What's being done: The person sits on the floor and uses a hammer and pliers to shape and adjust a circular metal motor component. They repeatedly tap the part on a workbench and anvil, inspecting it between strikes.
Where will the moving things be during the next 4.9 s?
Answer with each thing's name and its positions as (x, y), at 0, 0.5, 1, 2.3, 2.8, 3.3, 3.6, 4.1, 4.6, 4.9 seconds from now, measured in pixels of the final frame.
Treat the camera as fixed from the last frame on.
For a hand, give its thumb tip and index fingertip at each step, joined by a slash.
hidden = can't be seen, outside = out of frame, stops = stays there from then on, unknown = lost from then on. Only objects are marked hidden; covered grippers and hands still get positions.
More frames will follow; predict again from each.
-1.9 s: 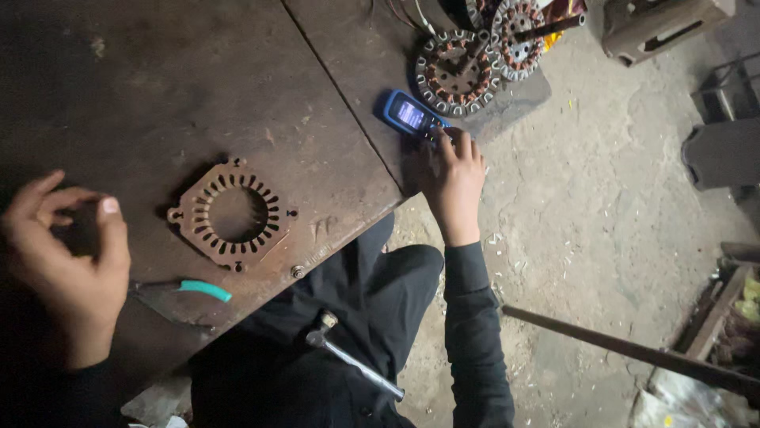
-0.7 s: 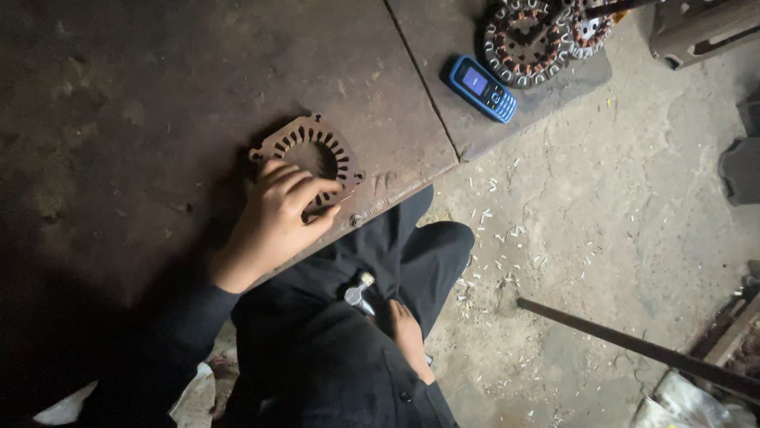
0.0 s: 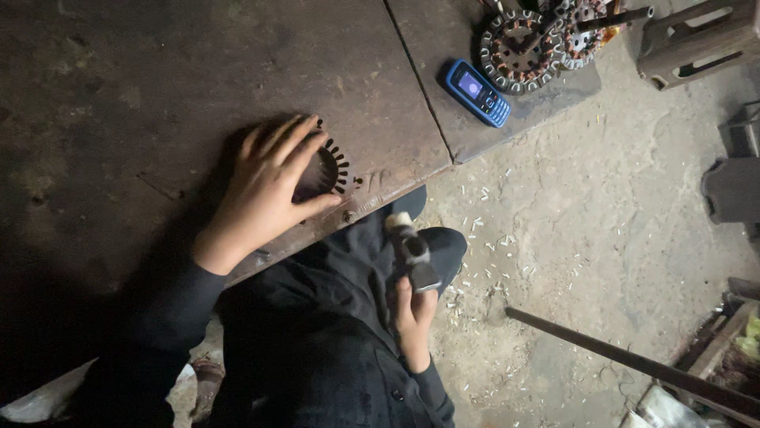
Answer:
rusty slotted stator core stack: (303, 170) (302, 171) (300, 164) (297, 179) (288, 173) (245, 173) (250, 169) (303, 161) (310, 159) (310, 158)
small metal-handled hammer: (413, 271) (389, 223) (382, 210) (398, 212) (388, 208) (359, 259) (366, 261) (380, 274) stops
left hand: (339, 199)/(321, 131) (336, 200)/(319, 137) (336, 195)/(321, 135) (327, 222)/(318, 147) (321, 220)/(311, 141) (317, 193)/(305, 127) (316, 184)/(303, 131) (338, 198)/(330, 130) (344, 197)/(352, 121) (343, 194)/(349, 120)
right hand: (407, 282)/(408, 276) (392, 224)/(373, 238) (378, 216)/(364, 235) (393, 227)/(400, 219) (381, 224)/(386, 216) (347, 266)/(350, 259) (349, 267)/(354, 267) (363, 271)/(374, 256) stops

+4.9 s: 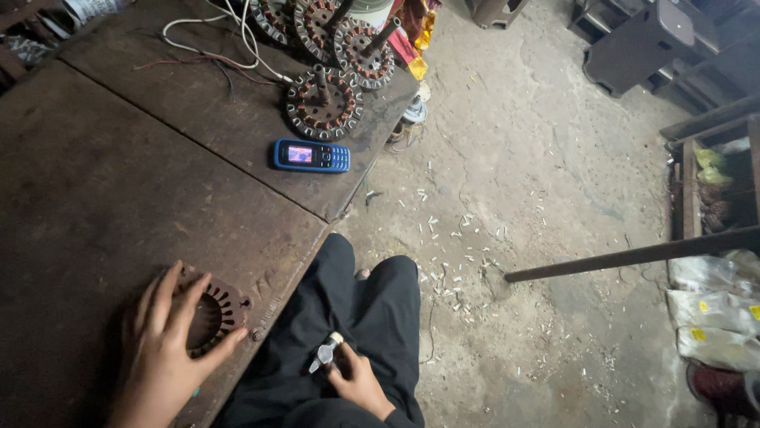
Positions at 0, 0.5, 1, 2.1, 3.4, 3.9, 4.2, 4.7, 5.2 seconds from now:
rusty slotted stator core stack: (202, 317) (203, 317) (206, 313) (192, 337) (202, 317) (162, 361) (205, 369) (202, 371) (204, 362)
small metal-handled hammer: (338, 363) (336, 364) (344, 378) (349, 379) (353, 367) (346, 393) stops
pliers with one teal grip: (171, 422) (171, 422) (171, 422) (171, 422) (171, 422) (171, 422) (171, 422) (171, 422) outside
thin slotted lamination sheet: hidden hidden hidden hidden hidden hidden hidden (155, 398) (135, 393)
left hand: (242, 334)/(205, 273) (244, 334)/(212, 274) (248, 328)/(214, 269) (230, 343)/(181, 286) (183, 320)/(164, 303) (152, 338)/(176, 298) (196, 341)/(197, 330) outside (217, 414)/(216, 395)
right hand: (331, 369)/(335, 345) (337, 347)/(348, 349) (307, 187)/(325, 151) (365, 390)/(375, 377) (349, 380)/(366, 364) (273, 359)/(255, 304) (256, 373)/(239, 321) (258, 368)/(235, 332) (263, 366)/(236, 326)

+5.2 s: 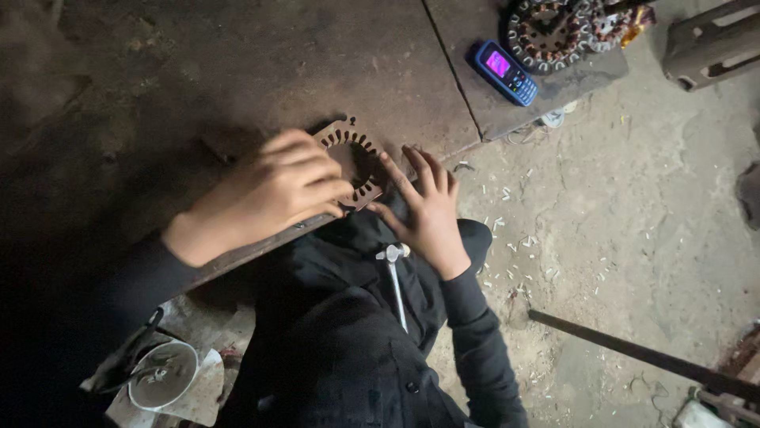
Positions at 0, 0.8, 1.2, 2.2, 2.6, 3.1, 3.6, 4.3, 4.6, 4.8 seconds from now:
rusty slotted stator core stack: (344, 164) (326, 156) (336, 161) (356, 151) (353, 164) (265, 202) (358, 161) (336, 184) stops
pliers with one teal grip: (267, 200) (241, 210) (257, 212) (361, 241) (367, 251) (270, 278) (381, 231) (338, 215) (276, 208) (209, 201)
thin slotted lamination sheet: (288, 146) (263, 131) (277, 131) (326, 166) (312, 163) (206, 200) (330, 166) (291, 120) (172, 201) (203, 224)
left hand: (333, 207)/(343, 192) (255, 115)/(256, 116) (272, 119)/(270, 120) (316, 165)/(322, 150) (297, 139)/(321, 119) (370, 127)/(382, 104) (348, 137)/(354, 108) (246, 99)/(261, 98) (74, 157)/(132, 162) (154, 196)/(167, 180)
right hand: (370, 208)/(383, 155) (262, 271)/(244, 239) (302, 276)/(287, 250) (379, 278)/(358, 257) (386, 276)/(368, 264) (286, 321)/(278, 294) (376, 251)/(389, 234) (349, 258)/(356, 222) (281, 237)/(266, 203) (257, 219)/(251, 201)

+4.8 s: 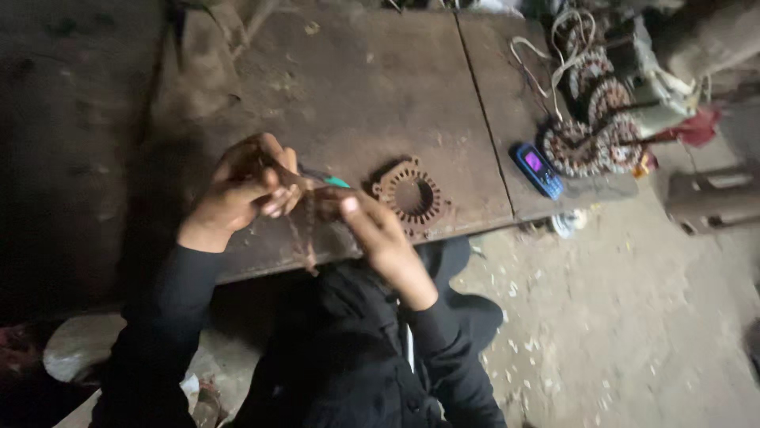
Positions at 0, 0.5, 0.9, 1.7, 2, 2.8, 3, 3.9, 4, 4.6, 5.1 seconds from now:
thin slotted lamination sheet: (297, 208) (430, 228) (454, 225) (447, 254) (452, 253) (476, 241) (472, 240) (482, 251) (486, 246) (475, 270) (472, 269)
left hand: (276, 175)/(285, 166) (421, 204)/(423, 205) (456, 209)/(458, 207) (467, 232)/(459, 237) (475, 234)/(469, 235) (450, 263)/(452, 239) (445, 265)/(440, 240) (458, 257)/(453, 240) (456, 263)/(455, 244) (452, 277)/(464, 261) (450, 273)/(464, 259)
right hand: (338, 214)/(331, 201) (444, 249)/(449, 239) (474, 221)/(491, 226) (477, 275)/(477, 269) (470, 270)/(478, 273) (493, 264)/(494, 261) (487, 263)/(493, 262) (471, 261)/(501, 270) (481, 269)/(498, 269) (491, 297)/(494, 285) (488, 300)/(486, 287)

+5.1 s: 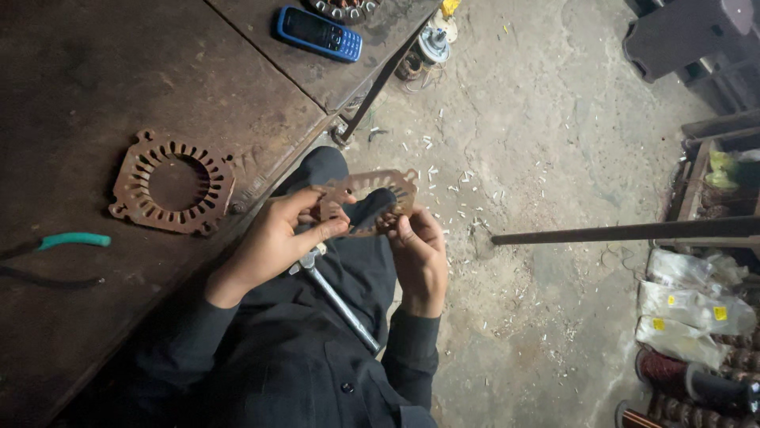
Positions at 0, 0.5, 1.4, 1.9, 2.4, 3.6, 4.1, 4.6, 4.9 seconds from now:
thin slotted lamination sheet: (368, 204) (354, 202) (367, 194) (358, 188) (364, 187) (340, 210) (355, 215) (373, 221) (372, 217)
left hand: (342, 228)/(350, 202) (332, 215)/(342, 198) (348, 227)/(341, 193) (351, 214)/(338, 199) (354, 220)/(344, 202) (302, 236)/(321, 194) (324, 245)/(332, 205) (355, 240)/(347, 227) (353, 216)/(326, 199)
right hand: (404, 221)/(397, 209) (396, 220)/(387, 205) (401, 205)/(398, 197) (385, 208)/(386, 202) (387, 205)/(390, 204) (391, 216)/(389, 179) (389, 260)/(383, 220) (419, 264)/(400, 245) (421, 235)/(417, 238)

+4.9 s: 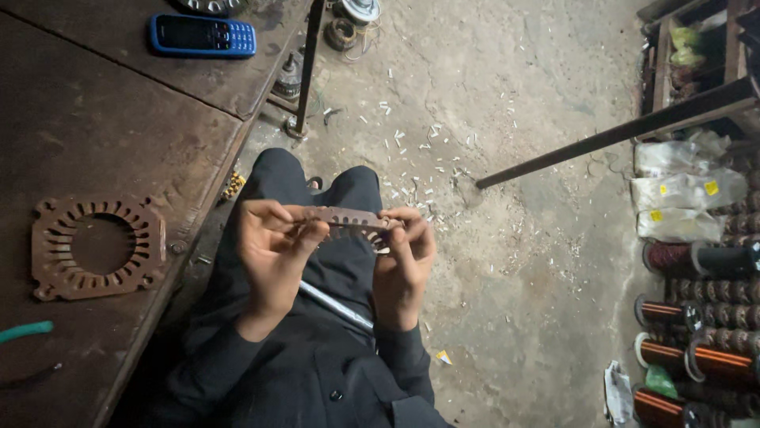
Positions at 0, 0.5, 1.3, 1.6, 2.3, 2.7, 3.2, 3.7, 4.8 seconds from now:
thin slotted lamination sheet: (342, 222) (352, 221) (354, 227) (360, 226) (376, 241) (360, 235) (356, 228) (352, 234) (358, 236)
left hand: (320, 227)/(290, 215) (323, 229)/(304, 193) (323, 232)/(330, 203) (343, 250)/(343, 208) (351, 283)/(344, 225) (330, 252)/(330, 212) (320, 232)/(326, 196) (318, 233)/(327, 197) (342, 276)/(339, 189)
right hand: (396, 230)/(395, 233) (393, 228)/(396, 204) (390, 240)/(394, 203) (403, 216)/(396, 207) (402, 217)/(388, 220) (396, 248)/(394, 209) (385, 238)/(396, 199) (385, 242)/(389, 203) (377, 279)/(405, 200)

